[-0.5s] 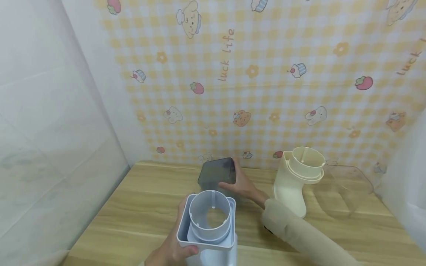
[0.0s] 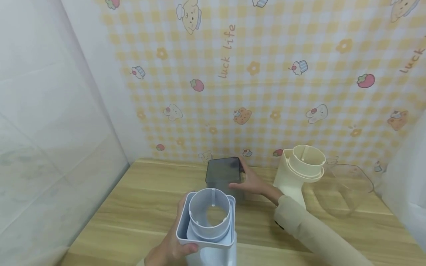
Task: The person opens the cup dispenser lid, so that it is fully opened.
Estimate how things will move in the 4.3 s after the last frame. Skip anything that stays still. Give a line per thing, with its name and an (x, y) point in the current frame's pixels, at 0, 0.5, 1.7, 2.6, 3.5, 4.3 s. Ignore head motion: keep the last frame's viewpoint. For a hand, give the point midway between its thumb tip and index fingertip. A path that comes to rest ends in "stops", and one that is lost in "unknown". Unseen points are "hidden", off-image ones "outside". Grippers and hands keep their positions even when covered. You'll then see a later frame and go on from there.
translucent gray square container: (224, 178) (230, 181) stops
light blue dispenser base: (208, 232) (209, 232) (205, 235) (196, 226) (177, 199) hidden
left hand: (191, 218) (192, 219) (167, 231) unknown
right hand: (229, 170) (239, 176) (209, 177) (207, 186) (189, 169) unknown

